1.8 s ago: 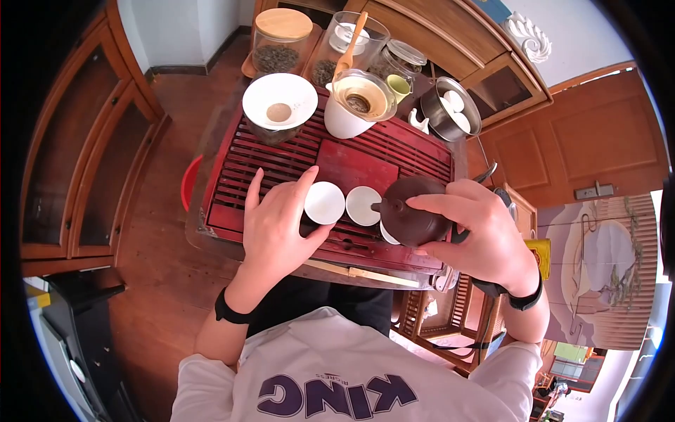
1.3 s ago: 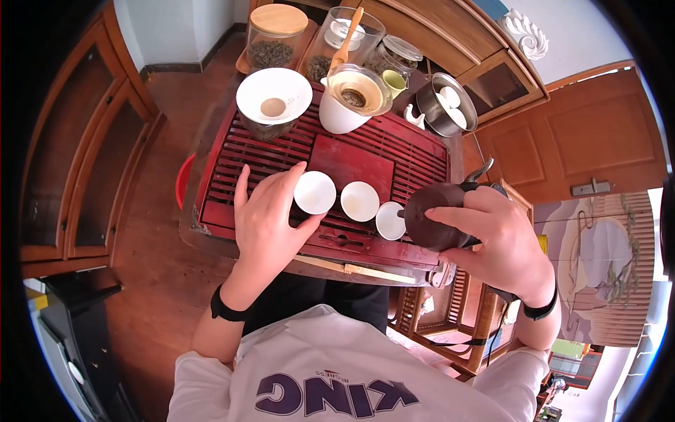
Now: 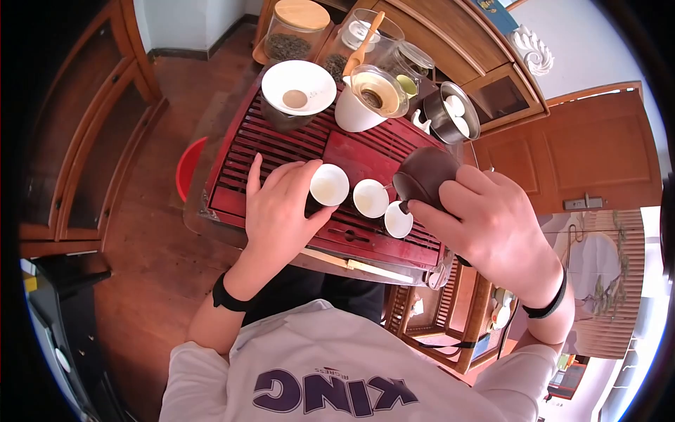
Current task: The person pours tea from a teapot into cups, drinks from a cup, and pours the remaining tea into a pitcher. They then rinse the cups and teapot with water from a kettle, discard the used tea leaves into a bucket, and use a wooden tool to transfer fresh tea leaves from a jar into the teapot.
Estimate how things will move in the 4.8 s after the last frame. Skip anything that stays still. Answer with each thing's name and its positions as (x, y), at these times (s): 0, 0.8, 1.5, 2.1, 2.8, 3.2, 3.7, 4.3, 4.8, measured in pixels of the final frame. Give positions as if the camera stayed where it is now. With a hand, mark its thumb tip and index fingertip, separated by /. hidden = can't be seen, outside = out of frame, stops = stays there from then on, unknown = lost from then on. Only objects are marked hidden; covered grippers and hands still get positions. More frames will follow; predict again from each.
brown clay teapot: (427, 177) (392, 179) (424, 188) (408, 188) (392, 180) (432, 207) (422, 202) (358, 173) (422, 201)
brown clay teapot lid: (410, 194) (374, 200) (408, 207) (390, 207) (375, 200) (416, 223) (406, 218) (343, 197) (408, 218)
right hand: (446, 224)/(427, 207) (418, 231)/(397, 214) (442, 236)/(429, 225) (428, 236)/(408, 222) (417, 226)/(394, 212) (447, 249)/(430, 237) (440, 246)/(421, 231) (392, 221)/(368, 210) (442, 245)/(425, 233)

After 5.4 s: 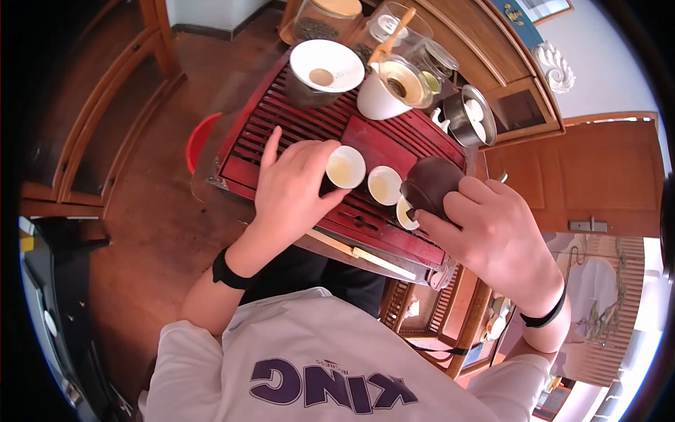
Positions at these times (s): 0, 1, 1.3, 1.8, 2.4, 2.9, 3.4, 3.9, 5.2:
brown clay teapot: (433, 186) (442, 185) (462, 209) (445, 199) (404, 171) (436, 174) (433, 186) (411, 173) (438, 230)
brown clay teapot lid: (418, 203) (426, 201) (446, 221) (432, 204) (390, 162) (440, 162) (442, 175) (401, 170) (448, 229)
right hand: (453, 236)/(435, 220) (458, 232)/(450, 224) (472, 250)/(468, 242) (462, 235)/(448, 210) (417, 209)/(412, 167) (431, 210)/(456, 152) (428, 224)/(458, 169) (413, 214)/(427, 162) (436, 255)/(455, 246)

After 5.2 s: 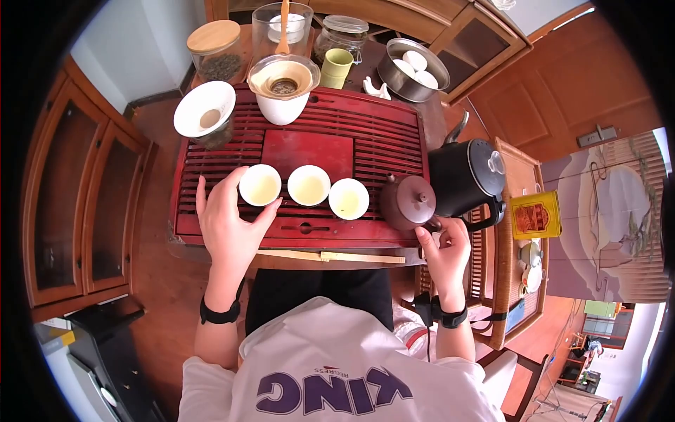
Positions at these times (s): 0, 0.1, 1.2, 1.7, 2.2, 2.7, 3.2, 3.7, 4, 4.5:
brown clay teapot: (407, 204) (407, 204) (414, 185) (340, 154) (281, 149) (268, 154) (265, 157) (273, 160) (269, 161) (316, 163)
brown clay teapot lid: (418, 198) (418, 199) (427, 175) (325, 161) (252, 174) (238, 188) (233, 192) (242, 189) (238, 192) (292, 187)
right hand: (414, 231)/(434, 214) (417, 230)/(429, 218) (437, 192)/(431, 203) (364, 185)/(412, 174) (320, 183)/(364, 158) (316, 192)/(339, 165) (316, 193)/(332, 167) (317, 195)/(343, 174) (314, 197)/(336, 175) (359, 199)/(390, 182)

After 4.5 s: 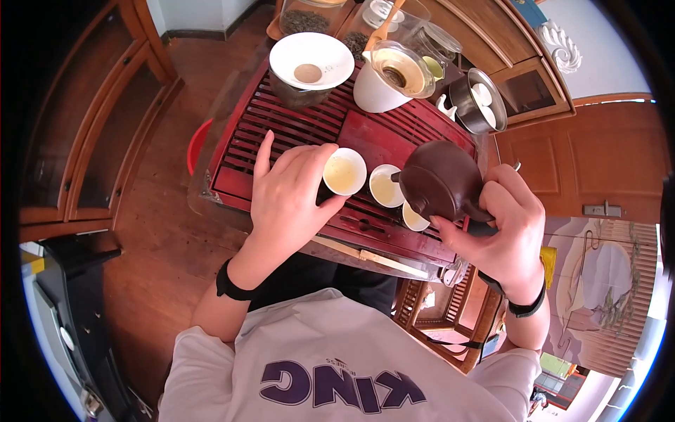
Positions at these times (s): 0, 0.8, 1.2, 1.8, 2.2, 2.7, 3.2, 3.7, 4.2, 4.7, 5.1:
brown clay teapot: (441, 179) (480, 217) (464, 196) (464, 190) stops
brown clay teapot lid: (425, 197) (483, 216) (467, 187) stops
small teacup, white inside and dark outside: (344, 172) (341, 170) (337, 168) (335, 168) (333, 168) (332, 169) (332, 169) (323, 170) (346, 182) (376, 193) (384, 184)
small teacup, white inside and dark outside: (415, 217) (415, 217) (415, 217) (415, 217) (415, 217) (413, 211) (453, 273) (450, 216) (427, 236) (431, 226) (427, 226)
left hand: (336, 189)/(334, 148) (339, 184)/(334, 146) (338, 185)/(333, 146) (342, 186)/(335, 148) (340, 187)/(331, 149) (341, 186)/(330, 148) (341, 187)/(332, 148) (335, 188)/(321, 148) (358, 206)/(344, 157) (375, 214)/(382, 166) (365, 198)/(398, 159)
right hand: (447, 220)/(490, 220) (481, 228)/(491, 238) (472, 199)/(463, 216) (459, 202)/(461, 206) (426, 242)/(458, 233) (395, 224)/(437, 197) (419, 304)/(478, 238) (422, 235)/(464, 195) (406, 257)/(446, 209) (411, 239)/(447, 208) (410, 238)/(443, 211)

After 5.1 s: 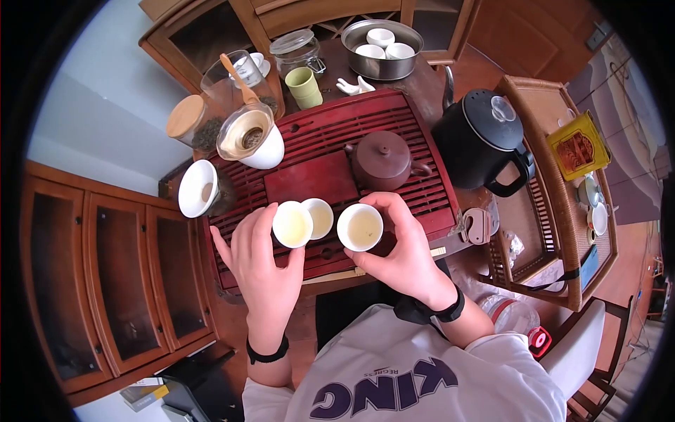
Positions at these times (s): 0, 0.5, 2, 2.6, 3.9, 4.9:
small teacup, white inside and dark outside: (292, 225) (299, 223) (281, 247) (281, 257) (286, 255) (288, 256)
small teacup, white inside and dark outside: (319, 218) (319, 218) (319, 218) hidden (265, 174) (196, 179)
small teacup, white inside and dark outside: (360, 227) (362, 227) (267, 220) (270, 239) (281, 231) (286, 231)
left hand: (296, 241)/(275, 206) (283, 239)/(292, 202) (301, 241)/(261, 228) (301, 241)/(257, 223) stops
right hand: (350, 248)/(362, 203) (357, 248)/(364, 204) (287, 233)/(255, 201) (285, 249)/(260, 208) (253, 211)/(249, 153) (204, 195)/(175, 167)

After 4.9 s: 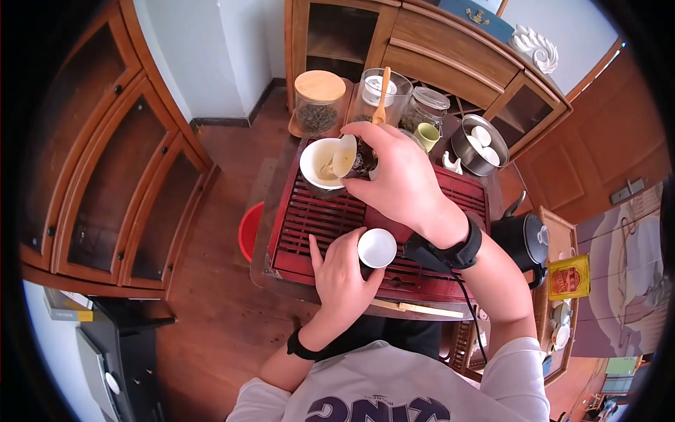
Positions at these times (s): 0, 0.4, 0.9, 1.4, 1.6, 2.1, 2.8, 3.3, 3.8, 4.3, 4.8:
brown clay teapot: (477, 235) (477, 235) (477, 235) (477, 235) (477, 235) (477, 235) (477, 235) (477, 224) (501, 231) stops
brown clay teapot lid: (473, 229) (473, 229) (473, 229) (473, 229) (473, 229) (473, 229) (473, 229) (467, 215) (464, 209) (473, 211) (491, 194)
small teacup, white inside and dark outside: (371, 269) (372, 269) (369, 269) (361, 267) (362, 274) (360, 243) (343, 241) (349, 243) stops
small teacup, white inside and dark outside: (352, 157) (343, 153) (407, 205) (416, 250) stops
small teacup, white inside and dark outside: (377, 248) (377, 247) (374, 247) (365, 246) (380, 258) (444, 258) (435, 258) stops
left hand: (379, 261)/(360, 229) (379, 262)/(361, 229) (380, 260)/(360, 230) (379, 260)/(359, 231) (376, 264)/(366, 237) (372, 254)/(355, 226) (359, 251)/(336, 227) (362, 250)/(344, 228) stops
right hand: (353, 177)/(349, 133) (357, 164)/(336, 130) (399, 224)/(414, 184) (407, 271)/(427, 223) (385, 284)/(398, 232) (436, 269)/(466, 236) (480, 260)/(493, 242) (477, 239)/(480, 231) (463, 217)/(466, 211) (475, 212)/(477, 208) (496, 191)/(493, 188)

